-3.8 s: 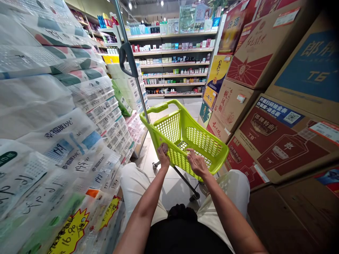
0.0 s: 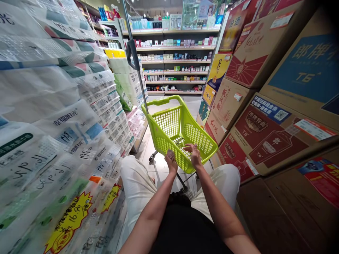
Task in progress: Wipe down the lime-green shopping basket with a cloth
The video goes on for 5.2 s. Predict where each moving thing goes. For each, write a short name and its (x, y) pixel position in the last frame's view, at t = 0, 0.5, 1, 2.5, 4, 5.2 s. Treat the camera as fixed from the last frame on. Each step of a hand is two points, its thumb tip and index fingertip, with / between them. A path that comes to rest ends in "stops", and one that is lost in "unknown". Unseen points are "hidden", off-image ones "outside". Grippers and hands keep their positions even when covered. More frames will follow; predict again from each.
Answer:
small pinkish cloth: hidden hidden (176, 158) (174, 143) (171, 134) (166, 141)
right hand: (197, 144)/(184, 145) (198, 143)/(186, 145) (205, 143)/(191, 144) (200, 143)/(188, 145) (187, 143)/(188, 139) (197, 144)/(197, 142)

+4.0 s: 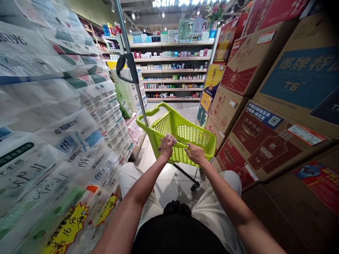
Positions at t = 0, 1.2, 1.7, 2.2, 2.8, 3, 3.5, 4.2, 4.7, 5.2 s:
lime-green wheeled shopping basket: (178, 137) (182, 140) (183, 141) (185, 140) stops
small pinkish cloth: (170, 140) (165, 147) (162, 152) (162, 150) (169, 161) (168, 157) (166, 155) (162, 157) (162, 156) (151, 137)
left hand: (168, 143)/(173, 138) (163, 153)/(167, 148) (164, 156)/(164, 152) (163, 159)/(159, 148) (170, 164)/(171, 158) (169, 160)/(169, 153) (167, 159)/(166, 153) (165, 161)/(160, 154) (163, 157)/(157, 148) (153, 145)/(153, 135)
right hand: (186, 149)/(187, 146) (196, 150)/(196, 148) (179, 149)/(175, 146) (182, 149)/(177, 145) (183, 149)/(177, 142) (183, 149)/(177, 143) (181, 151)/(175, 143) stops

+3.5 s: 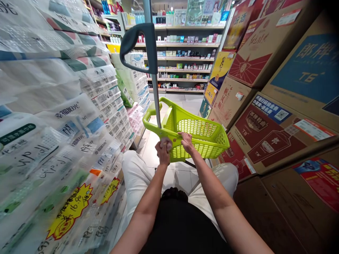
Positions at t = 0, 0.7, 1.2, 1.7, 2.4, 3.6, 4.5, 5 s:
small pinkish cloth: (166, 145) (162, 146) (162, 145) (151, 126) (154, 126) (171, 129) (171, 142) (165, 136)
left hand: (167, 149)/(166, 143) (165, 151)/(161, 143) (163, 146)/(157, 137) (154, 134)/(153, 124) (153, 131)/(157, 124) (165, 131)/(173, 128) (176, 148)/(172, 138) unknown
right hand: (181, 141)/(176, 133) (181, 142)/(177, 134) (181, 142)/(176, 134) (181, 142)/(176, 134) (187, 138)/(182, 133) (196, 128)/(194, 134) (196, 130)/(197, 137) (197, 130)/(199, 136)

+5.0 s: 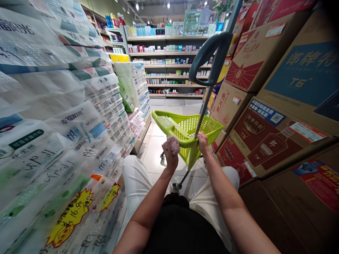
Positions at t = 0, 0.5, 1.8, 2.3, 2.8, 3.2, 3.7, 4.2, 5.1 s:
lime-green wheeled shopping basket: (187, 133) (185, 135) (186, 137) (183, 137) (185, 137) (186, 138) (189, 133) (193, 136) (195, 134)
small pinkish cloth: (166, 141) (160, 136) (162, 135) (159, 131) (152, 121) (165, 130) (165, 123) (183, 138) (167, 129)
right hand: (197, 134)/(199, 140) (205, 146)/(201, 140) (209, 146)/(202, 149) (208, 147)/(202, 151) (207, 147)/(202, 150) (208, 147)/(202, 150) (205, 146)/(200, 150) (211, 151)/(209, 144) (206, 146)/(201, 149)

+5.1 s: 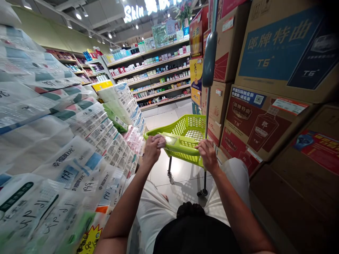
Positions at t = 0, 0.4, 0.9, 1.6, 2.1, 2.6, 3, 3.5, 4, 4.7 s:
small pinkish cloth: (159, 141) (160, 139) (162, 142) (170, 149) (176, 160) (164, 155) (174, 153) (177, 152) (177, 148) (177, 143)
left hand: (157, 149)/(163, 140) (157, 147)/(162, 143) (157, 149)/(163, 141) (172, 154)/(170, 143) (166, 152)/(172, 153) (158, 153)/(162, 153) (166, 149)/(173, 147) (167, 146)/(173, 145) unknown
right hand: (200, 149)/(196, 152) (205, 138)/(205, 144) (199, 135)/(197, 133) (198, 137)/(199, 136) (200, 138)/(201, 137) (204, 137)/(204, 137) (198, 143)/(195, 140) (195, 142)/(195, 138) (198, 145)/(197, 138) (201, 148)/(198, 143)

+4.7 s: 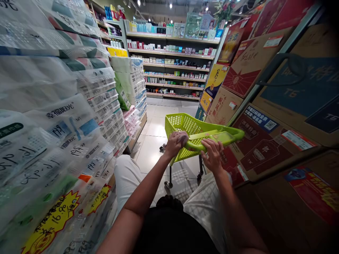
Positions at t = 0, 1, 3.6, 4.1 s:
lime-green wheeled shopping basket: (195, 137) (191, 138) (188, 139) (185, 137)
small pinkish cloth: (181, 138) (191, 144) (177, 155) (173, 152)
left hand: (186, 139)/(188, 138) (192, 148)/(194, 145) (182, 160)/(178, 155) (175, 155)/(172, 149)
right hand: (204, 151)/(202, 145) (227, 146)/(216, 150) (208, 146)/(202, 150) (205, 145)/(200, 149)

